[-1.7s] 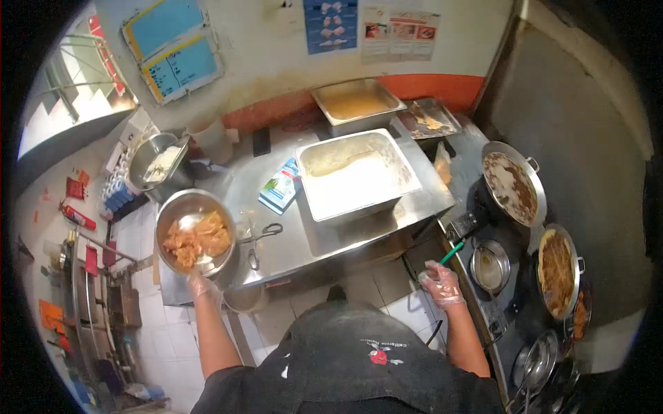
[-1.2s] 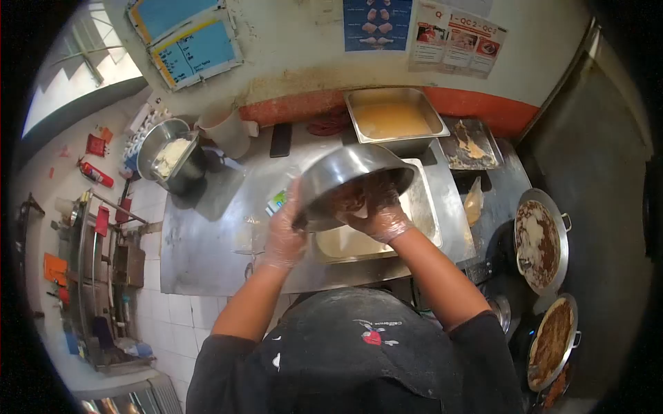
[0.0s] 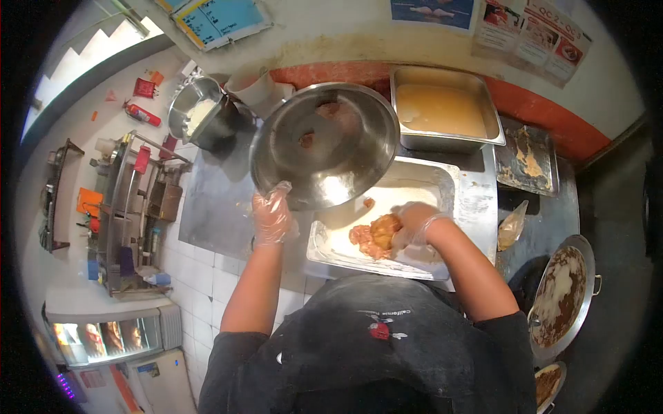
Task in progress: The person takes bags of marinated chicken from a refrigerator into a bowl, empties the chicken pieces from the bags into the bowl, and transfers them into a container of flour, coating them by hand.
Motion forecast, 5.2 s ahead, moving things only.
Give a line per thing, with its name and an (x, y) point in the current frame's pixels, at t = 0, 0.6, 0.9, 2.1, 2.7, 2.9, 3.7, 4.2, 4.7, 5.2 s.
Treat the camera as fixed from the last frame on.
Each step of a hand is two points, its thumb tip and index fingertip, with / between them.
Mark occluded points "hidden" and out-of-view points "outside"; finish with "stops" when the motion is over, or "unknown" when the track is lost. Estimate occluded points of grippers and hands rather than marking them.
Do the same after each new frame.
round steel mixing bowl: (325, 145) (327, 170) (328, 155) (220, 202) stops
marinated chicken pieces: (377, 235) (329, 235) (329, 235) (375, 231) (384, 224) (380, 224) (383, 225) (375, 224) (373, 227) (375, 202)
left hand: (281, 192)/(276, 172) (279, 203)/(279, 171) (279, 188)/(282, 164) (206, 193)/(189, 182) (389, 247)/(370, 209) (388, 227)/(378, 195) (385, 230)/(382, 212) (380, 214)/(373, 189) (373, 257)/(365, 211) (367, 203)/(354, 178)
right hand: (397, 233)/(398, 216) (325, 168)/(325, 145) (338, 209)/(331, 201) (346, 222)/(351, 205) (387, 240)/(406, 210) (378, 228)/(383, 210) (382, 244)/(386, 220) (381, 222)/(386, 196) (373, 258)/(390, 227) (406, 222)/(415, 193)

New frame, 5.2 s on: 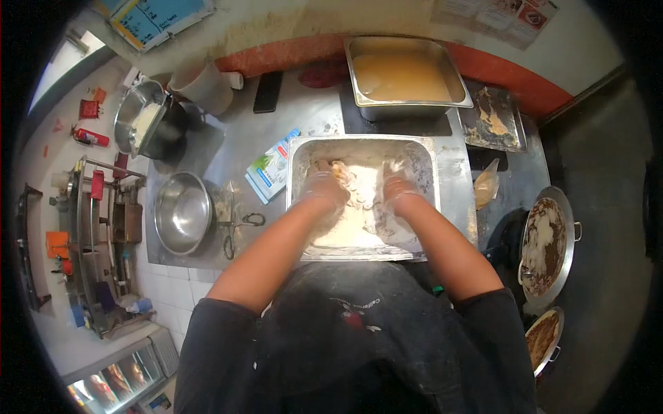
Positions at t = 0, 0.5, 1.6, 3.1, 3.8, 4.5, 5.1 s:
marinated chicken pieces: (347, 181) (357, 206) (360, 206) (349, 196) (353, 206) (362, 210) (356, 195)
left hand: (339, 183)/(321, 159) (334, 213)/(328, 190) (344, 207)/(333, 189) (360, 229)/(335, 193) (355, 201)/(345, 178) (362, 218)/(350, 199) (359, 217)/(346, 180)
right hand: (383, 197)/(387, 166) (388, 229)/(384, 192) (386, 216)/(379, 183) (354, 244)/(359, 193) (356, 215)/(356, 196) (367, 214)/(363, 196) (361, 212)/(359, 184)

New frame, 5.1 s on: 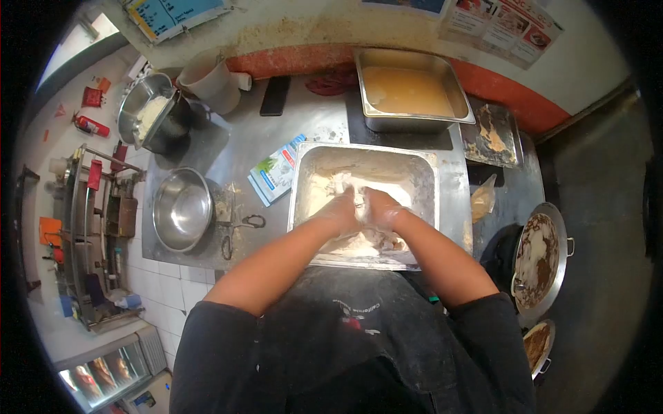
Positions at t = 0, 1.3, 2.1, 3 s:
left hand: (361, 224)/(349, 187) (351, 228)/(344, 194) (359, 220)/(350, 202) (345, 223)/(328, 199)
right hand: (363, 220)/(361, 192) (360, 222)/(361, 195) (365, 221)/(368, 202) (381, 231)/(389, 206)

